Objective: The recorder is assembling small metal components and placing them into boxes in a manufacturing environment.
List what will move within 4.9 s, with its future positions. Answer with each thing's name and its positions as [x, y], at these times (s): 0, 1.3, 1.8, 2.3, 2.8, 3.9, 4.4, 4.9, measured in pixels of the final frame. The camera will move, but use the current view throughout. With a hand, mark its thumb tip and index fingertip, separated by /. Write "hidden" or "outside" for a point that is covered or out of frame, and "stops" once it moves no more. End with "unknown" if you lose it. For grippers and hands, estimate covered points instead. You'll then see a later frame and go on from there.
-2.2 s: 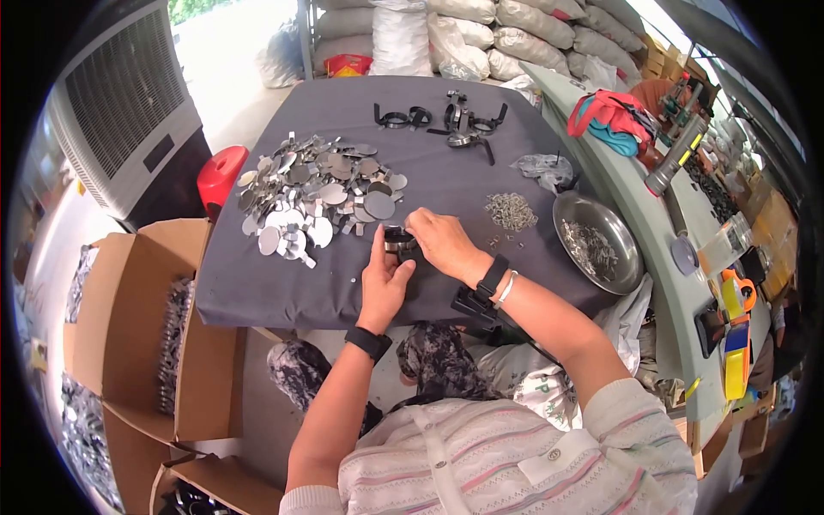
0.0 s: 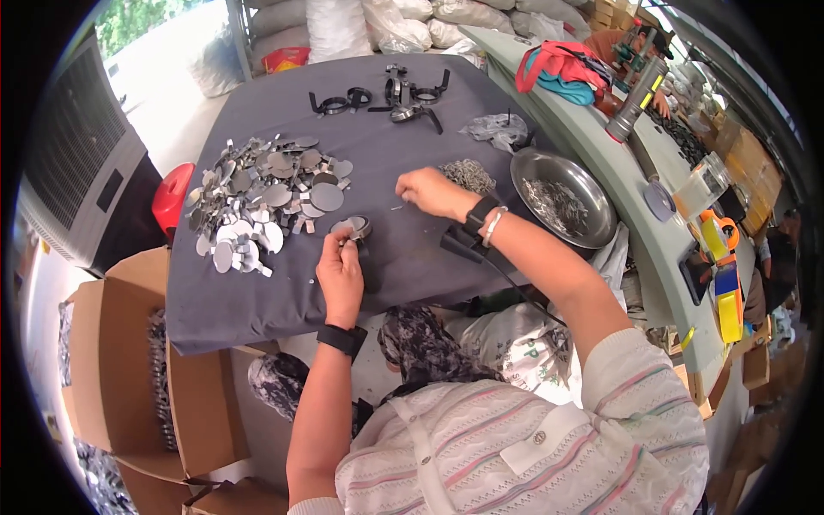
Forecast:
right hand: [407, 195]/[402, 192] [452, 204]/[452, 202] [393, 224]/[394, 223] [368, 236]/[372, 232] [368, 239]/[370, 233] [430, 223]/[433, 222] [426, 226]/[429, 223] [382, 236]/[378, 231]

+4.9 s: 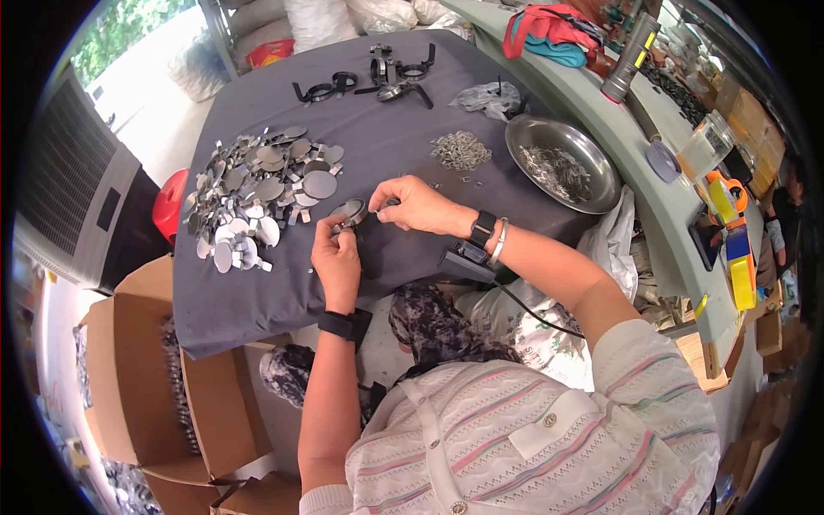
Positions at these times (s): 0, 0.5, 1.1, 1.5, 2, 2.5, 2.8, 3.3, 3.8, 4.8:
black ring handle with metal lid: [349, 215] [349, 216] [346, 216] [348, 216] [353, 216] [369, 225] [362, 228] [355, 233] [346, 226] hidden
left hand: [345, 231]/[346, 221] [345, 231]/[347, 222] [341, 231]/[344, 221] [345, 229]/[347, 220] [341, 229]/[340, 228] [351, 229]/[349, 231] [351, 231]/[348, 233] [354, 238]/[347, 239] [352, 238]/[339, 237] [181, 429]/[179, 422]
right hand: [380, 217]/[375, 213] [361, 213]/[361, 214] [360, 219]/[361, 225] [360, 222]/[366, 214] [365, 211]/[366, 204] [384, 220]/[380, 215] [371, 230]/[369, 220] [363, 232]/[359, 216] [356, 224]/[355, 211] [418, 210]/[417, 206]

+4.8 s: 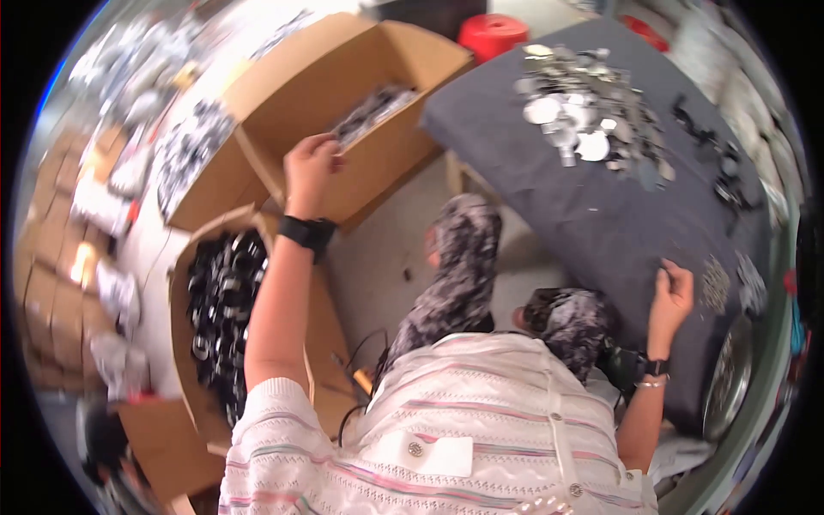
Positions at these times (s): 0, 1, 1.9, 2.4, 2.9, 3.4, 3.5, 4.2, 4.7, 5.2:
black ring handle with steel band: hidden hidden [236, 248] [551, 175] [625, 194] [614, 205] [632, 220] [630, 217] [635, 210] [625, 199]
round metal lid with tab: hidden hidden hidden hidden hidden [648, 156] [657, 165] [662, 224] [662, 231] [648, 212]
left hand: [326, 150]/[330, 145] [286, 282]/[282, 280] [213, 251]/[229, 261] [561, 170]/[546, 190] [621, 216]/[621, 205] [618, 215]/[618, 200] [631, 233]/[633, 209] [632, 239]/[633, 205] [636, 229]/[634, 192] [623, 225]/[618, 172]
right hand: [661, 270]/[665, 267] [694, 258]/[691, 256] [668, 217]/[668, 205] [563, 259]/[571, 256] [618, 244]/[622, 243] [654, 176]/[649, 164] [660, 182]/[657, 173] [670, 245]/[674, 239] [679, 247]/[680, 243] [648, 202]/[650, 199]

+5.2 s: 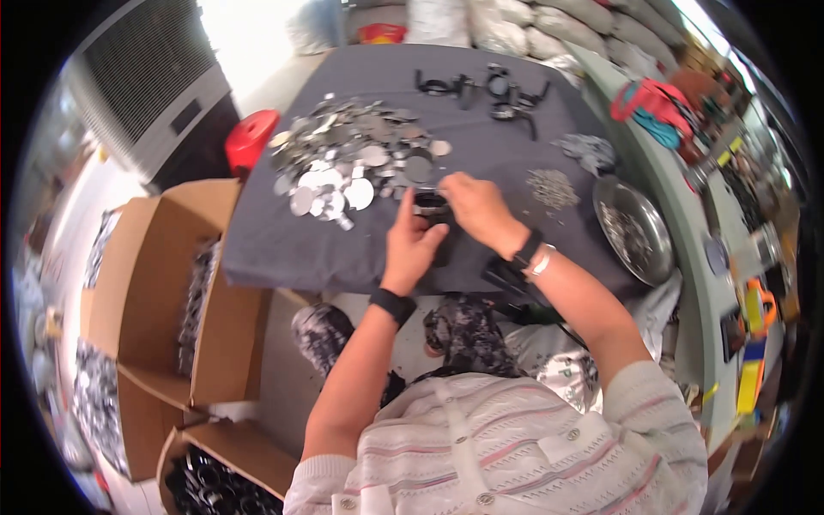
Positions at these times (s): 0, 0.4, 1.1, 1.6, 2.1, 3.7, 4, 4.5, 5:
black ring handle with steel band: [431, 206] [440, 214] [440, 218] [441, 218] [438, 222] [442, 217] [439, 220] [434, 207] [421, 207]
round metal lid with tab: [458, 199] [435, 198] [431, 199] [431, 200] [429, 200] [435, 202] [434, 202] [452, 161] hidden
small dark hand tool: hidden hidden hidden hidden hidden [467, 199] [473, 183] [484, 157] [489, 239]
left hand: [444, 229]/[411, 189] [450, 229]/[426, 194] [450, 229]/[437, 199] [451, 231]/[441, 203] [453, 230]/[443, 206] [450, 226]/[441, 205] [449, 226]/[441, 205] [448, 226]/[421, 192] [427, 229]/[414, 205]
right hand: [449, 194]/[450, 190] [453, 214]/[452, 205] [455, 216]/[450, 207] [455, 221]/[453, 211] [448, 224]/[447, 216] [459, 207]/[450, 202] [452, 220]/[450, 210] [468, 153]/[465, 160] [421, 295]/[421, 293]

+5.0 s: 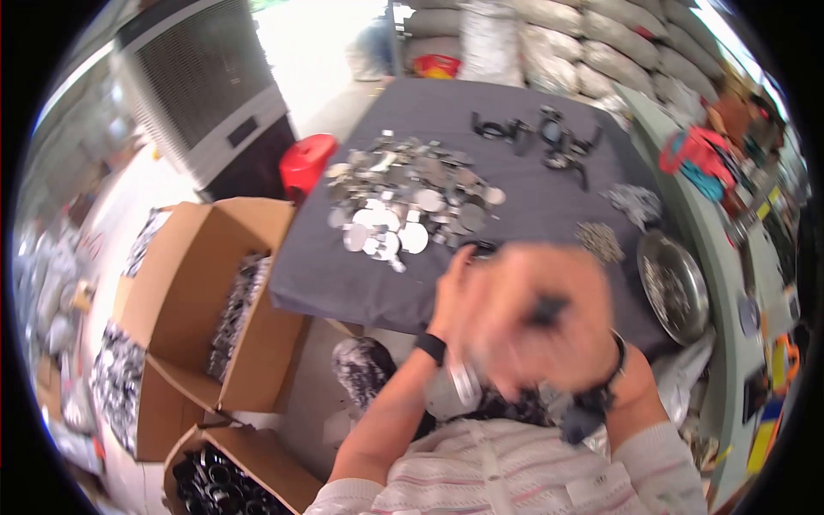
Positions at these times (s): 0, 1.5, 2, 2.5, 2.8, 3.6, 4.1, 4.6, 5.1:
black ring handle with steel band: [479, 251] [497, 250] [525, 257] [493, 248] [496, 259] [498, 261] [489, 264] [494, 252] [496, 251]
small dark hand tool: [546, 310] [433, 413] hidden hidden hidden hidden hidden hidden hidden
left hand: [483, 274]/[473, 248] [511, 271]/[494, 240] [512, 278]/[493, 247] [505, 272]/[469, 229] [503, 274]/[479, 234] [505, 273]/[497, 244] [499, 272]/[494, 247] [492, 262]/[494, 248] [489, 258]/[494, 248]
right hand: [483, 352]/[483, 349] outside [422, 465]/[397, 480] [508, 229]/[516, 228] [507, 259]/[511, 253] [509, 263]/[511, 252] [499, 267]/[501, 259] [547, 244]/[547, 241] [585, 252]/[584, 248]

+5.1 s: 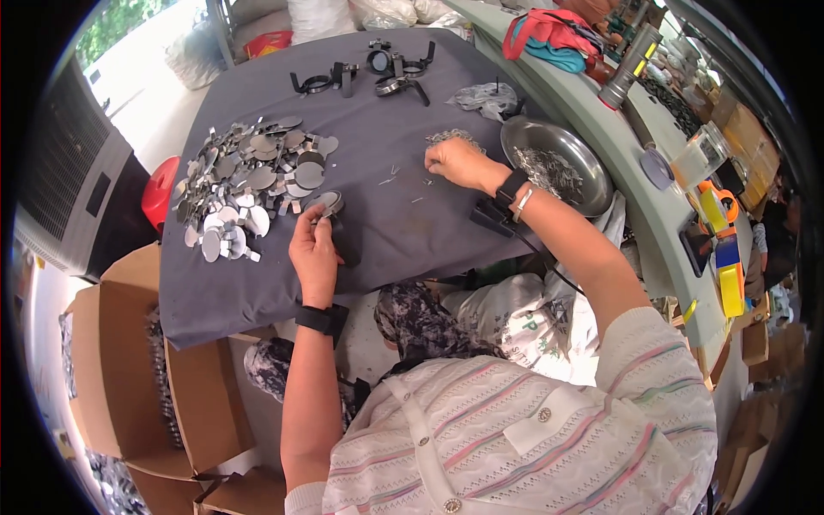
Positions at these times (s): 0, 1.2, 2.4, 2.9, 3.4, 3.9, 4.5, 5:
small dark hand tool: hidden hidden [369, 183] [354, 219] [354, 224] [361, 203] [346, 205] [342, 199]
right hand: [429, 168]/[428, 164] [337, 217]/[336, 210] [375, 187]/[375, 182] [350, 226]/[336, 217] [348, 227]/[335, 216] [354, 213]/[351, 212] [339, 213]/[338, 209] [335, 210]/[331, 203]

